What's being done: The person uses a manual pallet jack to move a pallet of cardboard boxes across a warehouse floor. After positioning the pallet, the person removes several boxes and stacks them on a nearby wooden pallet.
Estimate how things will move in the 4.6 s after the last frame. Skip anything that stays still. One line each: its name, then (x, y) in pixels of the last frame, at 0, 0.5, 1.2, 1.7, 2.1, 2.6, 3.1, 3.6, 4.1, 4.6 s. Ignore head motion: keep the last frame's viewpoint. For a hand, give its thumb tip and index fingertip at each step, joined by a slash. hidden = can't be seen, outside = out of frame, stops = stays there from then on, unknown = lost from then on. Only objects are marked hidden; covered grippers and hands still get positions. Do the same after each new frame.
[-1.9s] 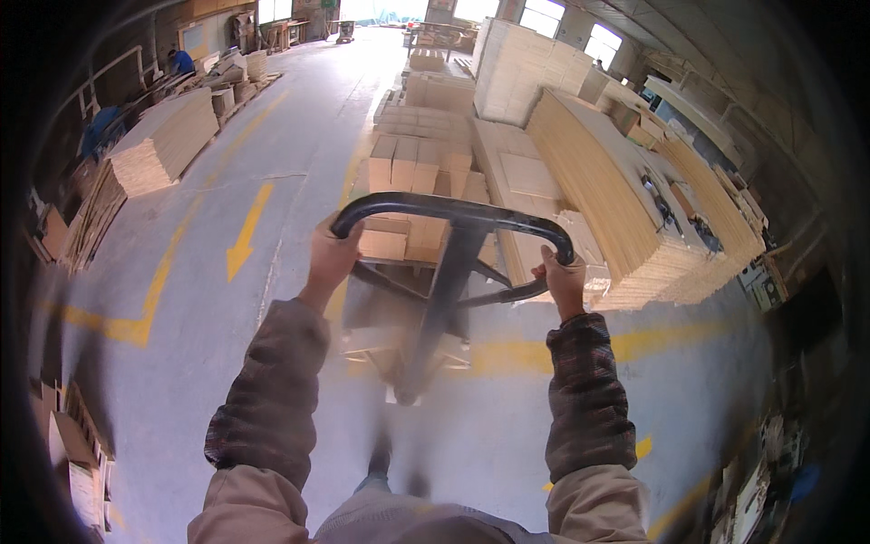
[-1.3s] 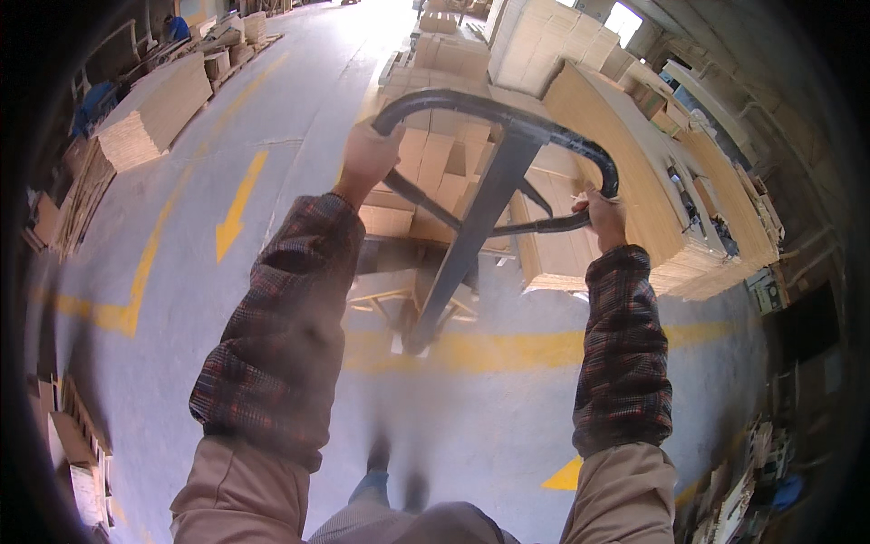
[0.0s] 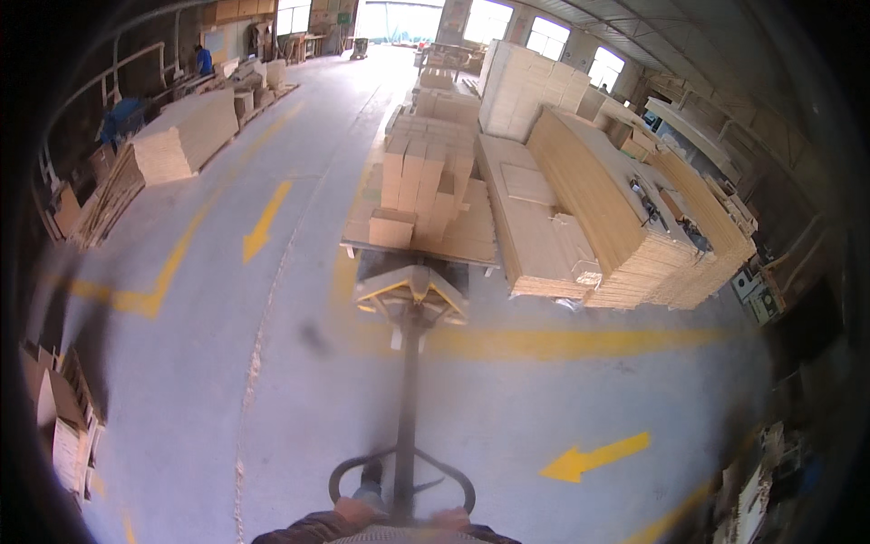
manual pallet jack: (412, 305) (417, 296) (415, 294) (413, 288) (415, 292) (417, 291) (415, 280) (414, 290) (416, 291) (409, 294)
left hand: (369, 514)/(365, 512) (375, 322)/(373, 321) (370, 495)/(373, 489) (384, 375)/(384, 374) (375, 501)/(375, 499) (374, 507)/(373, 506) (384, 341)/(382, 338) (365, 509)/(361, 500) (362, 507)/(359, 502) (372, 386)/(368, 386)
right hand: (429, 521)/(433, 517) (478, 343)/(480, 345) (436, 500)/(439, 499) (485, 381)/(491, 390) (461, 504)/(462, 502) (449, 508)/(455, 507) (508, 356)/(515, 359) (443, 521)/(450, 511) (438, 510)/(445, 509) (481, 397)/(493, 405)

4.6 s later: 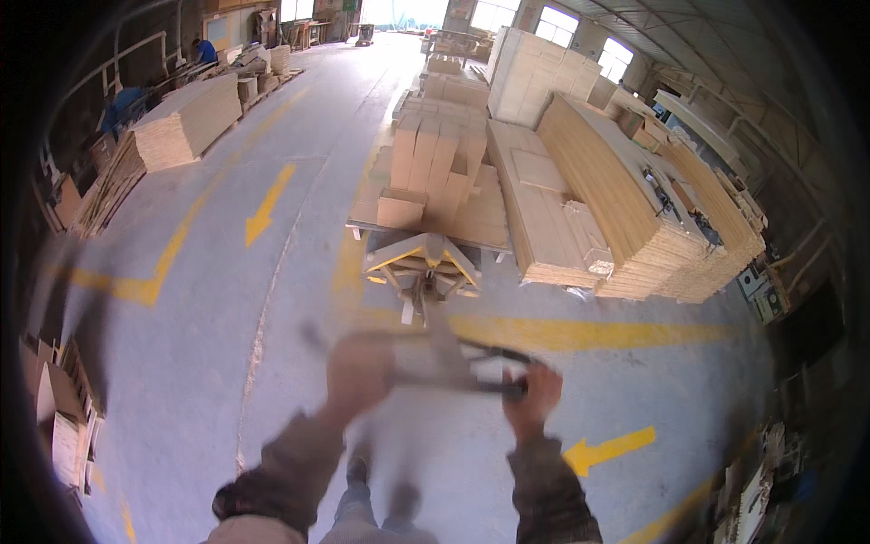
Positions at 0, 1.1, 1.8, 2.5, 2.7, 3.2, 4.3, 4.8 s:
manual pallet jack: (426, 276) (413, 295) (400, 340) (417, 423) (426, 491) outside outside hidden
pallet loaded with brown boxes: (432, 169) (430, 179) (422, 199) (438, 257) (441, 281) (446, 378) outside outside
left hand: (385, 376)/(381, 376) (330, 453)/(326, 449) (340, 504)/(337, 500) outside outside outside unknown
right hand: (500, 387)/(513, 396) (419, 485)/(431, 480) (422, 528)/(432, 525) outside outside outside unknown

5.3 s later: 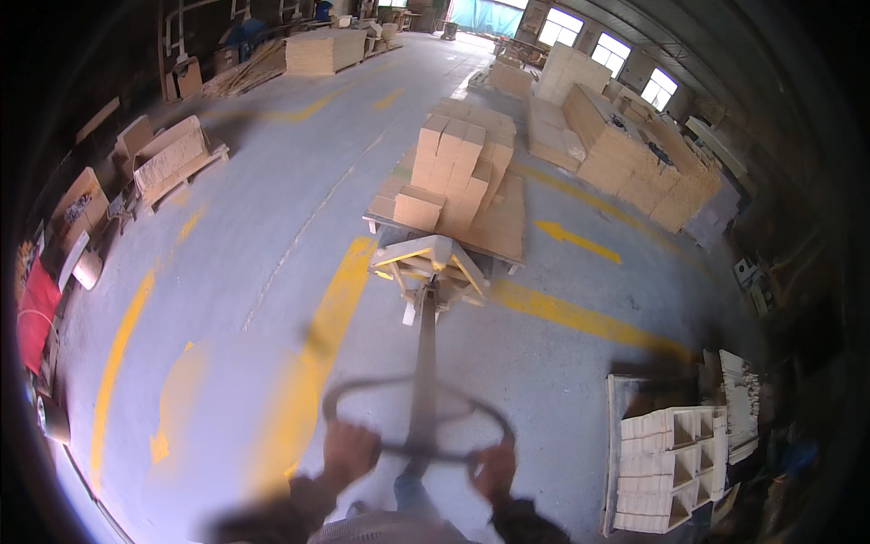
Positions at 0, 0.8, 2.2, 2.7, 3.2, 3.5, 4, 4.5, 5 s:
manual pallet jack: (430, 279) (396, 406) (442, 290) (333, 254) (251, 200) (270, 147) (272, 121) (299, 97) (326, 75)
pallet loaded with brown boxes: (455, 177) (427, 265) (471, 164) (378, 148) (310, 121) (332, 92) (327, 79) (348, 68) (367, 54)
left hand: (372, 439)/(369, 438) (269, 453)/(254, 451) (344, 439)/(332, 421) (224, 290)/(217, 283) (196, 169)/(189, 163) (218, 124)/(208, 127) (258, 93)/(251, 93) (293, 78)/(286, 77) (335, 61)/(329, 58)
right hand: (469, 459)/(473, 456) (428, 539)/(430, 531) (498, 210)/(509, 225) (418, 166)/(432, 178) (363, 137)/(369, 142) (349, 120)/(353, 126) (346, 108)/(344, 112) (352, 99)/(349, 101) (362, 80)/(355, 83)

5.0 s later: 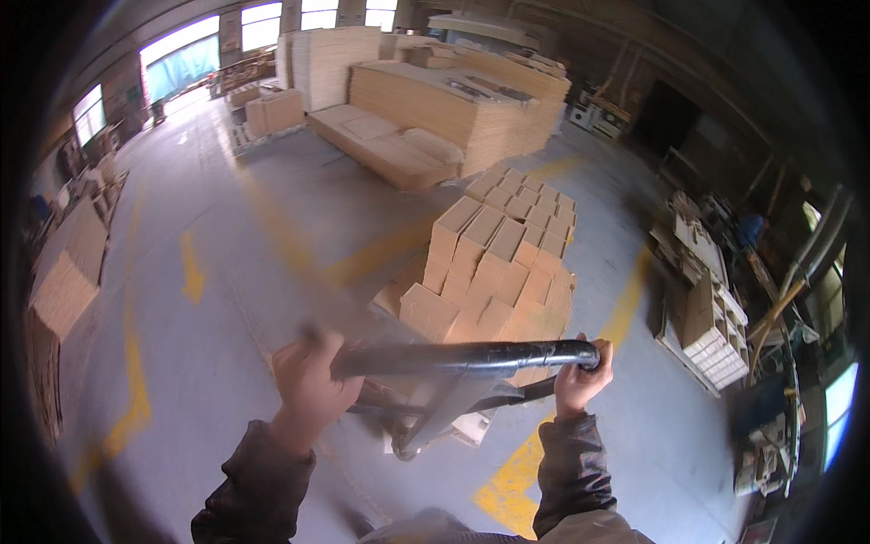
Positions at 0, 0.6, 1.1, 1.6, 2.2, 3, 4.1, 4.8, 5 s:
manual pallet jack: (428, 408) (411, 218) (461, 163) (515, 146) (555, 144) (592, 146) (622, 149) (637, 155) (641, 156)
pallet loaded with brown boxes: (492, 265) (473, 136) (506, 116) (547, 117) (577, 120) (607, 128) (628, 134) (637, 137) (640, 138)
left hand: (356, 347)/(336, 360) (395, 148)/(378, 147) (469, 118)/(463, 110) (513, 108)/(508, 104) (557, 114)/(553, 110) (588, 120)/(587, 117) (618, 129)/(616, 127) (636, 139)/(635, 138) (639, 141)/(638, 139)
right hand: (581, 340)/(586, 358) (560, 223)/(562, 224) (577, 179)/(579, 180) (588, 160)/(590, 161) (610, 155)/(612, 156) (630, 152)/(632, 153) (648, 154)/(650, 155) (662, 161)/(664, 162) (665, 162)/(666, 163)

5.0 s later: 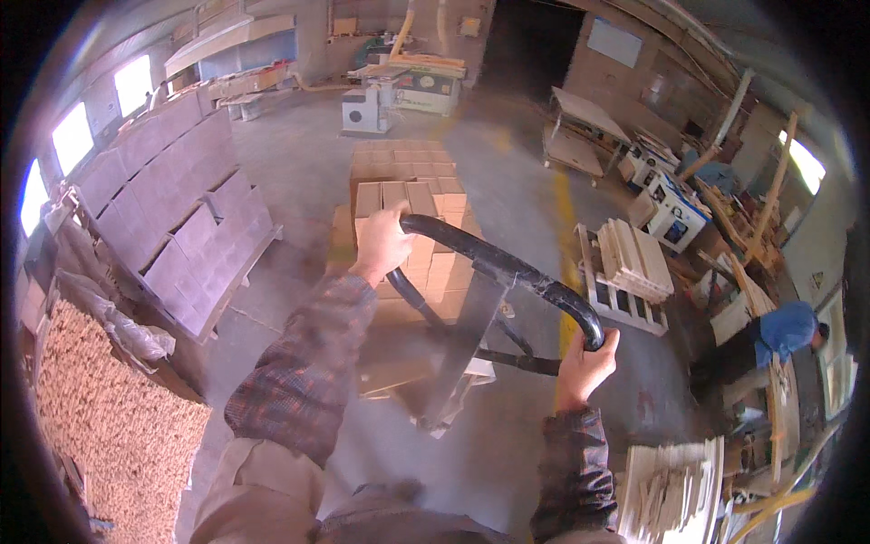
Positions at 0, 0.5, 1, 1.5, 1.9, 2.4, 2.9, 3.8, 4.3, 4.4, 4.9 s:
manual pallet jack: (435, 378) (502, 267) (536, 216) (532, 175) (520, 141) (480, 123) (436, 102) (344, 89) (305, 85) (299, 86) (268, 89)
pallet loaded with brown boxes: (405, 224) (453, 161) (480, 136) (477, 118) (474, 100) (434, 88) (394, 77) (314, 71) (280, 70) (274, 71) (244, 77)
left hand: (411, 225)/(402, 222) (489, 176)/(481, 175) (512, 155)/(510, 150) (523, 134)/(516, 132) (496, 112)/(493, 114) (464, 99)/(463, 97) (419, 86)/(419, 82) (320, 79)/(319, 79) (274, 83)/(273, 83) (269, 84)/(268, 85) (242, 88)/(242, 88)
right hand: (582, 328)/(594, 334) (606, 250)/(613, 253) (609, 194)/(615, 198) (586, 153)/(590, 156) (552, 128)/(557, 131) (500, 96)/(503, 99) (446, 78)/(449, 80) (349, 72)/(352, 72) (311, 73)/(314, 73) (304, 74)/(307, 73) (276, 76)/(278, 75)

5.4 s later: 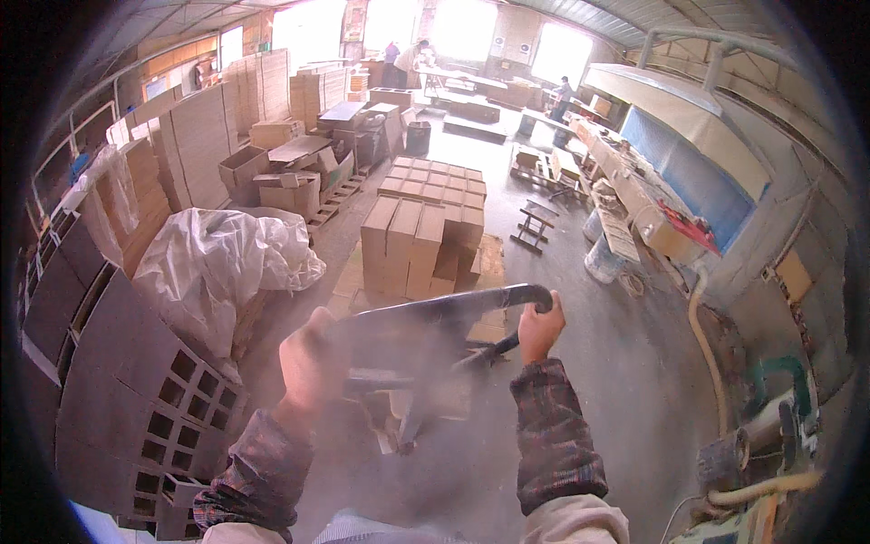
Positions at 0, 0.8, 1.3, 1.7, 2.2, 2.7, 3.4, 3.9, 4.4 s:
manual pallet jack: (408, 401) (373, 225) (407, 170) (422, 151) (444, 131) (448, 120) (475, 115) stops
pallet loaded with brown boxes: (421, 238) (401, 143) (428, 116) (438, 106) (455, 98) (460, 93) (479, 92) stops
left hand: (334, 332)/(325, 335) (352, 166)/(344, 162) (385, 134)/(379, 131) (416, 122)/(411, 117) (420, 110)/(417, 107) (445, 102)/(439, 101) (456, 99)/(450, 99) (465, 98)/(462, 96) (469, 94)/(466, 93)
right hand: (531, 298)/(537, 302) (486, 196)/(489, 201) (487, 161)/(491, 167) (502, 152)/(504, 156) (495, 132)/(497, 134) (496, 132)/(498, 133) (511, 123)/(513, 125) (520, 121)/(522, 122) (515, 110)/(516, 112)

